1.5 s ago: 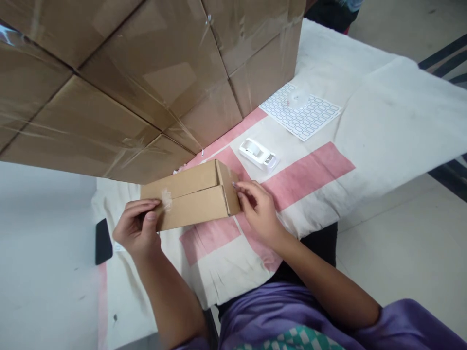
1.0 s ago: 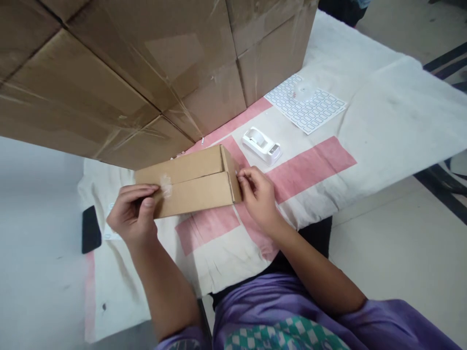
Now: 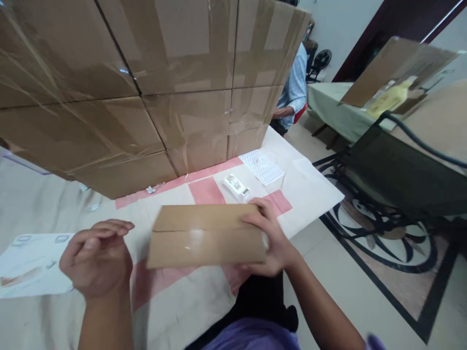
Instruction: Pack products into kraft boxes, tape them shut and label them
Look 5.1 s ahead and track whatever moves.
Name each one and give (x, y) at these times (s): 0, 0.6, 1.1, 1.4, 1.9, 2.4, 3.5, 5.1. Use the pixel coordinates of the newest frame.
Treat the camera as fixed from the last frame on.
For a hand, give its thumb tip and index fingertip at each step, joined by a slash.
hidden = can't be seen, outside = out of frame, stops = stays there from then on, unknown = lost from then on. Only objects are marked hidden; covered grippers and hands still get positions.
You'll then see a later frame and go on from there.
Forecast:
kraft cardboard box: (208, 235) (303, 148) (278, 126) stops
kraft cardboard box: hidden hidden hidden hidden hidden outside (22, 130) hidden
purple tissue pack: hidden hidden hidden (8, 153) (8, 153) (8, 153) outside outside
left hand: (106, 232)/(111, 236) (190, 213)/(191, 218) (188, 213)/(191, 220) (188, 217)/(191, 224) (189, 218)/(191, 224) (181, 218)/(186, 220) outside unknown
right hand: (243, 270)/(242, 219) (312, 155)/(328, 147) (273, 143)/(290, 127) (283, 166)/(288, 163) (282, 163)/(284, 163) (283, 163)/(281, 163) outside unknown

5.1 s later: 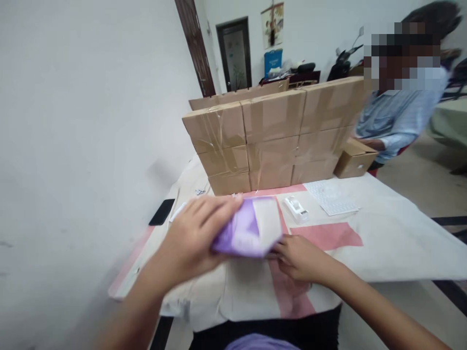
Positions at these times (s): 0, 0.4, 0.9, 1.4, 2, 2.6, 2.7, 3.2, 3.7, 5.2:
kraft cardboard box: hidden (252, 230) (249, 228) (255, 232) (243, 224) (243, 219) (244, 218) (244, 221) (244, 219) (250, 224)
purple tissue pack: (247, 227) (256, 233) (258, 234) (237, 214) (236, 210) (232, 211) (233, 212) (245, 214) stops
left hand: (234, 245)/(247, 205) (247, 235)/(267, 225) (249, 242)/(263, 222) (230, 234)/(244, 240) (226, 224)/(239, 224) (210, 217)/(214, 200) (211, 216)/(212, 198) (223, 228)/(218, 200) (217, 223)/(220, 202) (252, 233)/(250, 213)

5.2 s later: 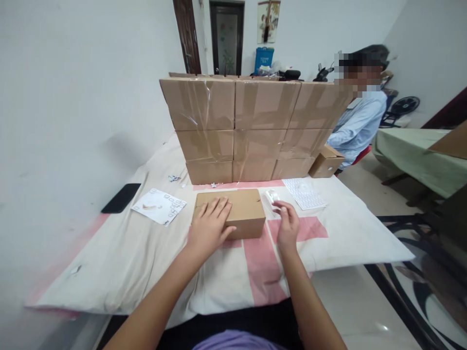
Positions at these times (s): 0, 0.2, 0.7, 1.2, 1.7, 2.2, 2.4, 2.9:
kraft cardboard box: (230, 214) (227, 204) (219, 200) stops
left hand: (231, 223)/(230, 202) (230, 213)/(227, 195) (284, 226)/(289, 207) (282, 211)/(271, 191) (285, 213)/(273, 193) (284, 212)/(273, 192) (285, 213)/(273, 192) (286, 216)/(274, 193)
right hand: (282, 206)/(276, 203) (303, 208)/(293, 208) (288, 190)/(281, 203) (285, 195)/(284, 202) (288, 207)/(295, 220) (285, 205)/(294, 215) (287, 208)/(295, 218) (291, 211)/(299, 222)

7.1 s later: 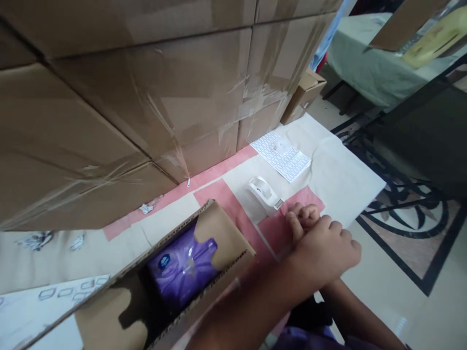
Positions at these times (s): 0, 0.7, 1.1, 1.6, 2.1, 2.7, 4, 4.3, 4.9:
kraft cardboard box: (164, 287) (164, 287) (164, 287) (172, 291) (184, 261) stops
piece of clear tape: hidden outside hidden hidden (173, 348) (173, 316) (175, 288) (174, 275) (175, 276)
left hand: (350, 252)/(350, 263) outside outside unknown
right hand: (287, 210)/(298, 219) outside outside outside (192, 283)/(170, 251) (190, 281)/(168, 252) (191, 279)/(173, 248) (191, 277)/(172, 249) (193, 276)/(173, 241)

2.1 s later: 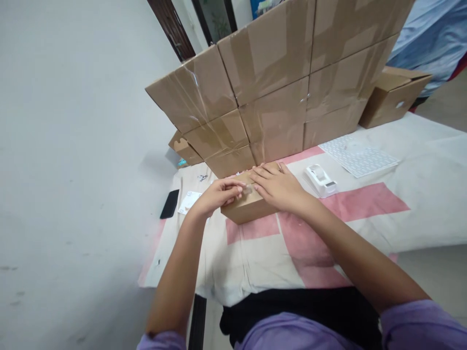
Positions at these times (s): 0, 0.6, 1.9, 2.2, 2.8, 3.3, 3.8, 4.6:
white label sheet with square stickers: (190, 202) (190, 202) (190, 202) (190, 202) (190, 202) (199, 204) (199, 204) (203, 204)
left hand: (244, 188)/(246, 188) (246, 188)/(246, 185) (250, 184)/(249, 183) (250, 186)/(248, 184) (249, 174)/(242, 172) (213, 212)/(205, 203) (197, 217)/(199, 210) (206, 215)/(203, 212)
right hand: (256, 184)/(250, 176) (256, 185)/(248, 177) (256, 183)/(251, 176) (256, 184)/(250, 176) (257, 184)/(252, 171) (261, 224)/(254, 220) (199, 209)/(203, 211) (205, 206)/(206, 207)

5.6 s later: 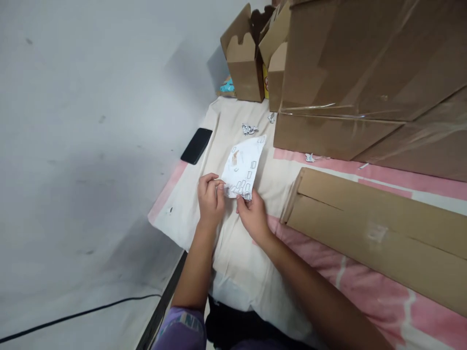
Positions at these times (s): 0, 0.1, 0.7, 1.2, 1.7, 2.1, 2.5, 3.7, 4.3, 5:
kraft cardboard box: (376, 233) (376, 233) (376, 233) (376, 233) (376, 233) (376, 233) (376, 233) (359, 227) (356, 228) (351, 224)
white label sheet with square stickers: (242, 168) (239, 162) (223, 166) stops
small label sticker: (223, 186) (220, 184) (238, 194) (237, 241) outside (459, 271) (454, 271) (439, 271) (436, 269) (427, 259)
left hand: (220, 185)/(223, 185) (215, 185)/(220, 185) (233, 190)/(231, 186) (228, 195)/(231, 188) (243, 196)/(240, 190) (247, 196)/(240, 190) (262, 203)/(267, 187) (281, 226)/(279, 197) (282, 228)/(278, 198) (283, 228)/(273, 200)
right hand: (236, 195)/(237, 189) (235, 196)/(239, 186) (237, 197)/(239, 194) (240, 247)/(240, 248) outside (463, 280)/(449, 268) (456, 279)/(439, 271) (443, 282)/(433, 269) (441, 283)/(427, 271) (437, 273)/(426, 264)

